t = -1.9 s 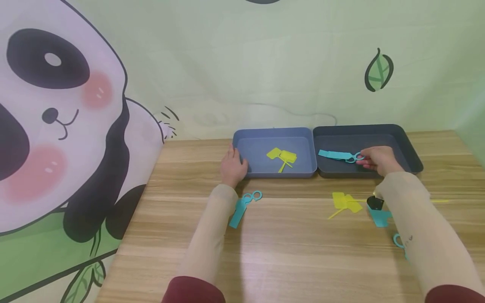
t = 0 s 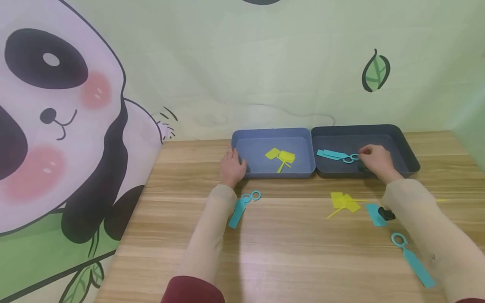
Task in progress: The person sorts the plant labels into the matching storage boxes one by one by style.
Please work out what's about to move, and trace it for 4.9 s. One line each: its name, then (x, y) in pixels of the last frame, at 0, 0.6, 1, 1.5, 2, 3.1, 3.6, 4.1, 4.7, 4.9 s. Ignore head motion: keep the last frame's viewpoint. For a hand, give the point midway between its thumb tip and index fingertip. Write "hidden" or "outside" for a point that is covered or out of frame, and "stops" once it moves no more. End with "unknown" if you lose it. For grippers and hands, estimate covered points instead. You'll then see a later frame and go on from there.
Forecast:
right hand: (348, 154) (336, 163) (329, 175) (329, 185) (327, 190) (327, 195) (328, 196) (330, 195) (334, 191) (335, 189)

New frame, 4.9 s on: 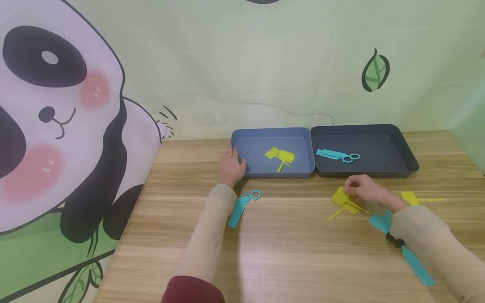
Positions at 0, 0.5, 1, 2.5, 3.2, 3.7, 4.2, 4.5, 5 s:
yellow T-shaped plant label: (343, 198) (339, 192) (332, 187) (310, 170) (298, 162) (295, 158) (293, 152) (292, 150) (287, 153)
right hand: (334, 189) (333, 183) (326, 179) (306, 163) (297, 159) (294, 155) (293, 150) (292, 148) (287, 152)

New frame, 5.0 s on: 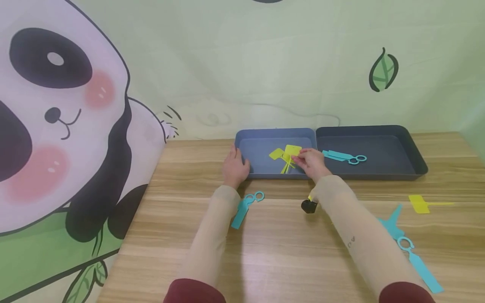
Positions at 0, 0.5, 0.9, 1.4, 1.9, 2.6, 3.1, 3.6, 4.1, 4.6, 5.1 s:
right hand: (291, 152) (289, 157) (292, 158) (292, 159) (292, 157) (304, 159) (322, 170) (332, 186) (339, 193) (341, 199) (341, 202)

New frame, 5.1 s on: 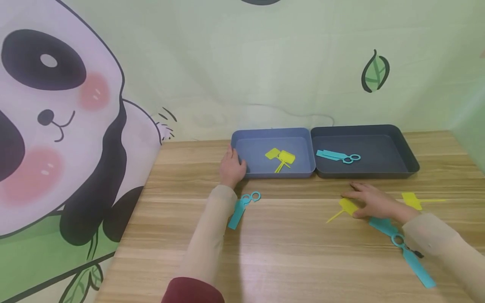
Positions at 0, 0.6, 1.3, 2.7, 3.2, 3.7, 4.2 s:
yellow T-shaped plant label: (347, 206) (349, 205) (350, 204) (340, 182) (330, 174) (320, 166) (314, 162)
right hand: (336, 201) (337, 200) (342, 194) (337, 178) (329, 172) (321, 166) (315, 162)

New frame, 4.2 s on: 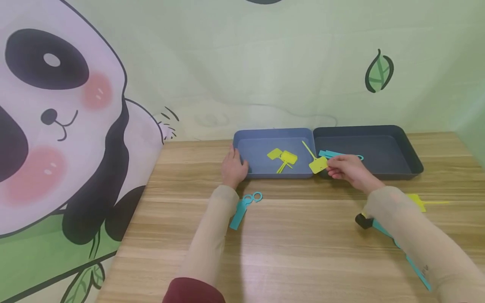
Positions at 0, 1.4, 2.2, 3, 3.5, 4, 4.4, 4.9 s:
yellow T-shaped plant label: (317, 162) (293, 157) (284, 165) stops
right hand: (317, 163) (294, 157) (285, 161) (288, 166) (288, 165) (288, 160) (280, 164) (269, 176)

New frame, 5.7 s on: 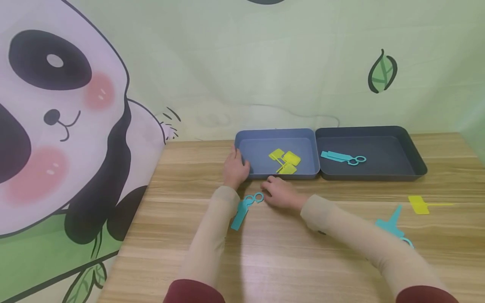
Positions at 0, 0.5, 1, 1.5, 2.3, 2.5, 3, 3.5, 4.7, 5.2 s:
teal ring-top plant label: (243, 210) (243, 210) (244, 209) (249, 211) (258, 209) (258, 209) (257, 210) (256, 210) (262, 195) (269, 196)
teal ring-top plant label: (242, 205) (242, 205) (242, 205) (245, 206) (253, 204) (253, 204) (253, 204) (253, 204) (264, 204) (264, 204)
right hand: (258, 189) (253, 191) (255, 192) (262, 192) (265, 191) (261, 193) (260, 194) (261, 195) (270, 189) (273, 186)

